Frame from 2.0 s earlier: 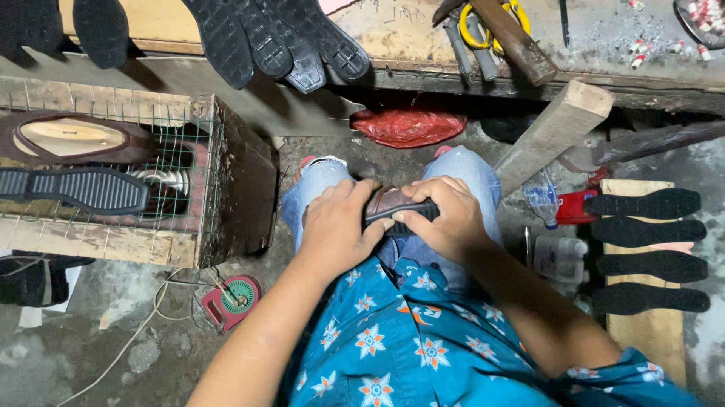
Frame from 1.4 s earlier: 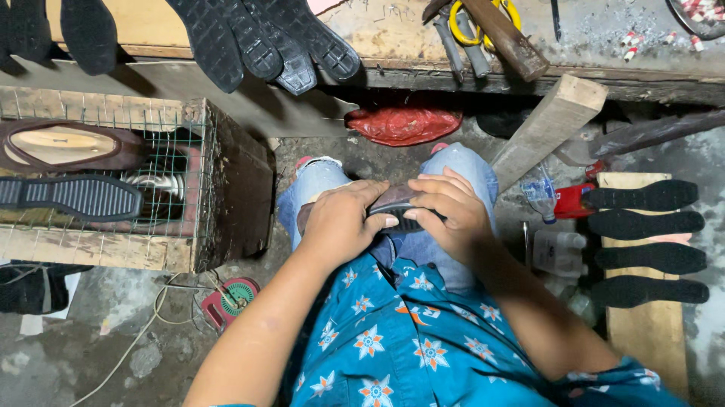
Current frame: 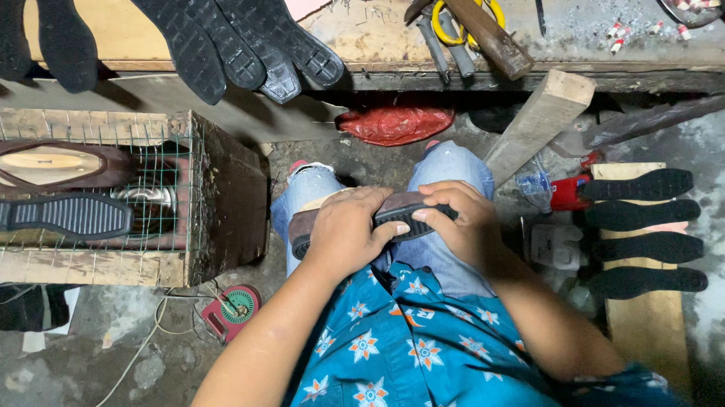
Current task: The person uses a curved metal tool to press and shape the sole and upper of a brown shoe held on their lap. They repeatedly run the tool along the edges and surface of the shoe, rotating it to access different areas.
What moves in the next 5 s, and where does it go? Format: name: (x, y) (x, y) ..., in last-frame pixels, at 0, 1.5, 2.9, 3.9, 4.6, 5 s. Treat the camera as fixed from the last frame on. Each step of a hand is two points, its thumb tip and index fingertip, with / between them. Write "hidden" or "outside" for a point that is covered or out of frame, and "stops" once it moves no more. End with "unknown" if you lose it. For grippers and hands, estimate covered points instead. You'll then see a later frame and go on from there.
brown shoe with black sole: (379, 215) (361, 220) (376, 219) (305, 196) (308, 202) (310, 202)
left hand: (405, 230)/(389, 193) (427, 236)/(414, 200) (403, 238)/(380, 200) (306, 215)/(284, 163) (300, 211)/(288, 181) (326, 229)/(300, 179)
right hand: (421, 217)/(431, 205) (426, 216)/(446, 197) (412, 224)/(424, 202) (326, 207)/(326, 168) (329, 208)/(341, 172) (336, 207)/(358, 164)

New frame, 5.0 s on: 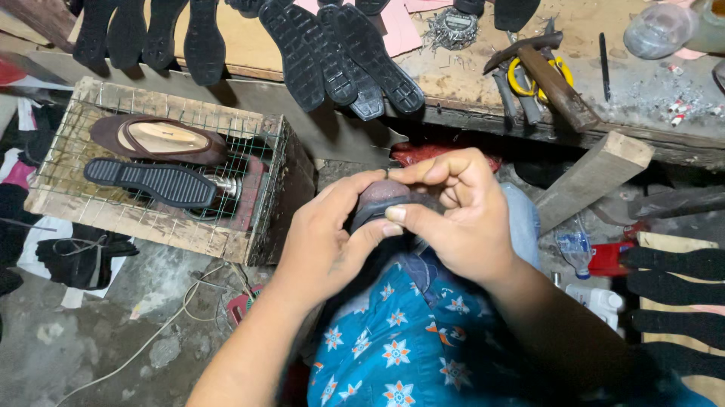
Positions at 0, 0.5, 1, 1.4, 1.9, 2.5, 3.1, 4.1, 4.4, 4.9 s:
brown shoe with black sole: (381, 203) (431, 219) (447, 228) (449, 232) (436, 233) (430, 232) (430, 236) (425, 235) (418, 235) (416, 237)
left hand: (389, 231)/(376, 182) (398, 223)/(385, 193) (411, 225)/(408, 196) (403, 224)/(405, 210) (377, 226)/(381, 213) (387, 231)/(387, 214) (365, 233)/(375, 215) (381, 237)/(384, 217) (400, 243)/(398, 219) (399, 237)/(396, 218)
right hand: (401, 213)/(430, 178) (415, 233)/(418, 197) (422, 228)/(426, 220) (412, 234)/(424, 211) (401, 246)/(407, 215) (400, 240)/(418, 205) (396, 245)/(397, 234) (412, 251)/(417, 234) (411, 243)/(416, 236) (431, 252)/(436, 221)

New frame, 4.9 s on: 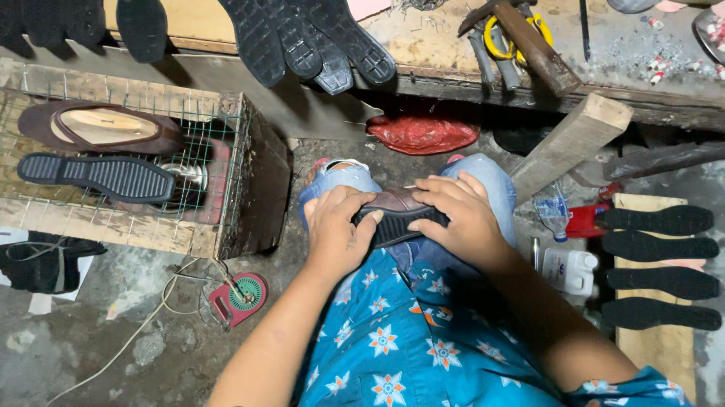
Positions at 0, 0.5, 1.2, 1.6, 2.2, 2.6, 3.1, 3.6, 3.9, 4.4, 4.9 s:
brown shoe with black sole: (397, 215) (393, 214) (400, 211) (392, 209) (393, 212) (396, 214) (402, 173) (416, 199) (413, 186) stops
hammer with curved metal head and wooden handle: (529, 42) (529, 42) (529, 42) (529, 42) (529, 42) (529, 42) (529, 42) (529, 42) (524, 38) (482, 172) (581, 231)
left hand: (379, 217)/(374, 198) (377, 215)/(371, 195) (404, 227)/(384, 195) (407, 223)/(382, 200) (404, 225)/(381, 210) (406, 230)/(384, 213) (384, 191)/(366, 181) (366, 202)/(355, 184) (359, 183)/(351, 169) (360, 177)/(357, 170) (360, 178)/(359, 170)
right hand: (413, 229)/(416, 197) (407, 220)/(415, 211) (426, 228)/(429, 196) (420, 218)/(427, 205) (424, 226)/(434, 185) (436, 229)/(441, 199) (400, 247)/(413, 184) (433, 199)/(412, 166) (504, 65)/(545, 25) (487, 220)/(483, 199) (519, 245)/(506, 224)

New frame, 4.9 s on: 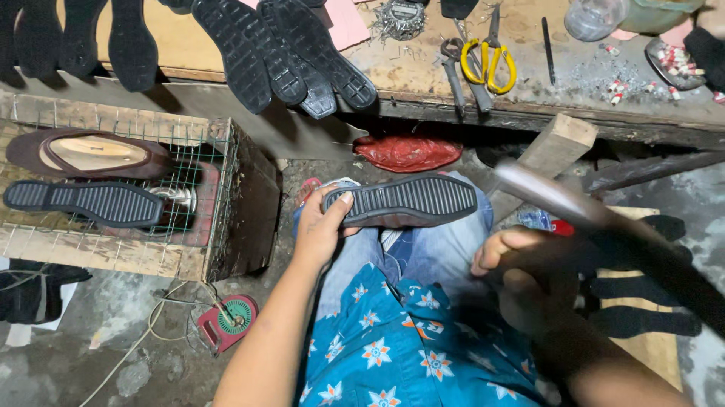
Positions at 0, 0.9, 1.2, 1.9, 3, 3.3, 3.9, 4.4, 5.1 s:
brown shoe with black sole: (400, 201) (395, 203) (393, 202) (399, 202) (394, 226) (394, 230) (367, 240) (377, 249) (389, 253)
hammer with curved metal head and wooden handle: (555, 243) (497, 215) (508, 217) (564, 216) (458, 202) (444, 199) (427, 229) (441, 234) (439, 233)
left hand: (347, 198)/(347, 189) (340, 194)/(345, 188) (340, 193)/(344, 188) (349, 191)/(350, 183) (333, 169)/(357, 178) (336, 173)/(360, 183) (332, 124)/(357, 159) (330, 168)/(356, 179) (342, 168)/(363, 179)
right hand: (500, 258)/(487, 238) (493, 256)/(494, 258) (502, 256)/(501, 258) (490, 238)/(492, 232) (431, 221)/(448, 235) (415, 234)/(418, 232) (395, 249)/(413, 236) (407, 254)/(424, 242) (403, 258)/(420, 247)

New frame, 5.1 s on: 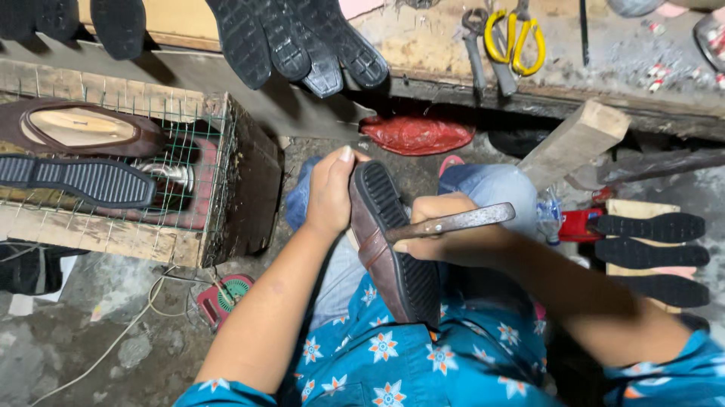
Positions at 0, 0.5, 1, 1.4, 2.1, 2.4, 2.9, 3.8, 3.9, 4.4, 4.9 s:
brown shoe with black sole: (392, 243) (390, 243) (392, 240) (386, 237) (382, 243) (382, 245) (378, 248) (378, 247) (378, 245) (377, 242) (379, 248)
hammer with curved metal head and wooden handle: (446, 226) (439, 203) (451, 192) (445, 183) (418, 181) (446, 194) (434, 190) (447, 181) (448, 180) (426, 158) (429, 169)
left hand: (347, 151)/(368, 164) (349, 154)/(374, 171) (350, 151)/(369, 166) (357, 146)/(362, 163) (363, 152)/(361, 177) (364, 168)/(362, 194) (362, 178)/(358, 184) (357, 170)/(352, 189) (356, 168)/(351, 190) (361, 165)/(354, 188) (354, 178)/(364, 183)
right hand: (407, 249)/(425, 239) (401, 238)/(418, 226) (404, 220)/(425, 217) (404, 218)/(427, 210) (397, 229)/(409, 213) (420, 217)/(420, 213) (405, 214)/(410, 214) (414, 201)/(419, 202) (417, 195)/(423, 195) (394, 177)/(400, 183) (395, 172)/(403, 181)

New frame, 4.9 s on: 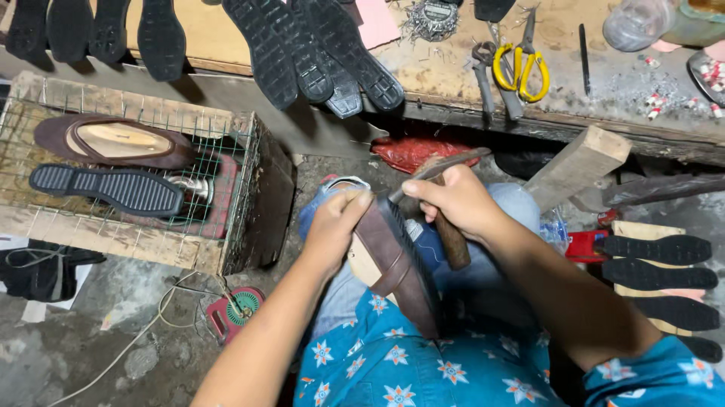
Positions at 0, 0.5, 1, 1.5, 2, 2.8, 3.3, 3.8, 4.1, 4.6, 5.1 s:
brown shoe with black sole: (391, 262) (373, 230) (373, 243) (356, 276) (367, 167) (364, 168) (369, 169) (370, 212) (366, 204) (362, 197) (353, 192)
hammer with curved metal head and wooden handle: (439, 187) (463, 225) (459, 241) (440, 308) (430, 233) (432, 230) (422, 236) (440, 267) (432, 247) (432, 244) (431, 268)
left hand: (368, 194)/(377, 199) (404, 265)/(371, 197) (401, 291)/(368, 239) (325, 263)/(367, 269) (352, 175)/(355, 159) (349, 182)/(339, 163) (352, 187)/(342, 162) (361, 228)/(338, 204) (357, 220)/(337, 196) (358, 213)/(326, 190) (350, 210)/(322, 193)
right hand: (407, 189)/(415, 198) (448, 233)/(460, 228) (443, 248)/(450, 252) (398, 328)/(417, 313) (402, 235)/(410, 240) (399, 238)/(412, 239) (387, 242)/(405, 240) (403, 278)/(422, 276) (398, 255)/(415, 256) (395, 254)/(416, 249) (390, 277)/(407, 276)

